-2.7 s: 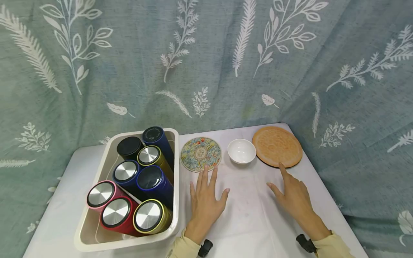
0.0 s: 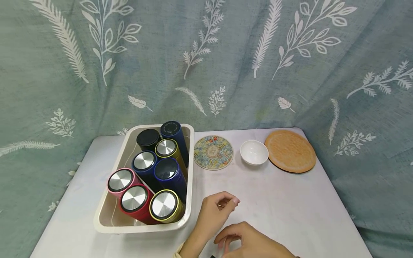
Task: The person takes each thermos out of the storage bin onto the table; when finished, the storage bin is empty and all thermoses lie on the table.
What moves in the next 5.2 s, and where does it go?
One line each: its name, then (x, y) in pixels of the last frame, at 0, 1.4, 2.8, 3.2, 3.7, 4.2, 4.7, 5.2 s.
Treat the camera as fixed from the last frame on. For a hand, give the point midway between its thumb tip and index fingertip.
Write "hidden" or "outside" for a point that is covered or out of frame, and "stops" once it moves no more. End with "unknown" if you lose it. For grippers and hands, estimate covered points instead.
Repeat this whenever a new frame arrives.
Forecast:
left hand: (230, 201) (86, 202) (94, 199) stops
right hand: (212, 246) (169, 207) (152, 209) (153, 209) (154, 208) (154, 209) (155, 209) (155, 205)

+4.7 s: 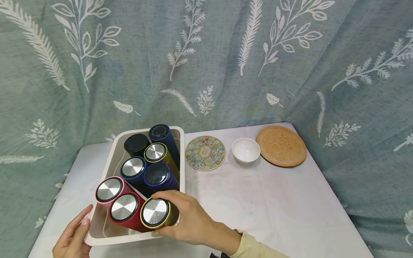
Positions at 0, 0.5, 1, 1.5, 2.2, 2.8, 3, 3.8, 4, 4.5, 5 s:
gold thermos: (159, 214) (159, 211) (160, 207) (159, 206) (158, 204) (167, 201) (173, 202) (196, 184) (205, 180) (233, 173) (251, 171)
right hand: (145, 216) (145, 213) (147, 209) (145, 207) (146, 206) (155, 204) (162, 202) (194, 175) (205, 170) (231, 163) (247, 156)

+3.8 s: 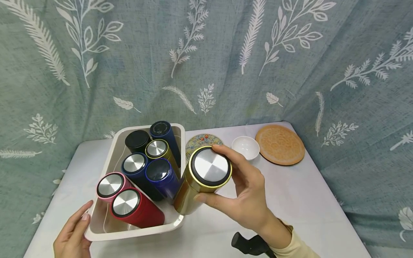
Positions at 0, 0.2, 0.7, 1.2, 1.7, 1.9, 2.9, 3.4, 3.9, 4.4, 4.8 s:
gold thermos: (201, 180) (208, 174) (234, 165) (247, 167) (256, 162) (260, 160) (266, 152) (267, 152) (264, 153) stops
right hand: (199, 171) (209, 165) (234, 160) (248, 153) (258, 150) (262, 149) (272, 140) stops

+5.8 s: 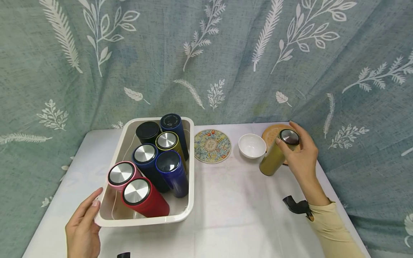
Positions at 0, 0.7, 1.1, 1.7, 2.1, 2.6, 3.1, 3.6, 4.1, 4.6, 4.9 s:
right hand: (275, 131) (240, 137) (208, 150) (181, 162) (173, 164) (169, 162) (167, 163) (165, 163) (163, 165) (162, 167) (162, 169)

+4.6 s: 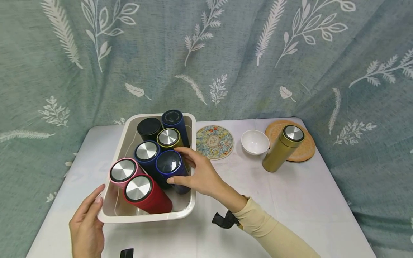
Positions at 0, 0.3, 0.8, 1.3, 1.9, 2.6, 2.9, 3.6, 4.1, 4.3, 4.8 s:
right hand: (164, 164) (163, 166) (159, 170) (156, 170) (155, 174) (156, 174) (157, 173) (158, 173) (158, 170) (158, 169) (161, 166)

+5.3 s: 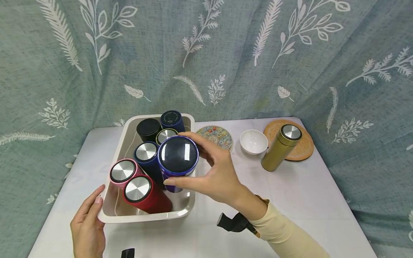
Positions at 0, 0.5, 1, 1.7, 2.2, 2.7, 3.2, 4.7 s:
glossy blue thermos with black top: (177, 161) (185, 153) (200, 148) (230, 143) (236, 150) (240, 155) (246, 154) (251, 147)
right hand: (166, 159) (175, 151) (192, 143) (222, 135) (228, 140) (232, 142) (237, 141) (247, 133)

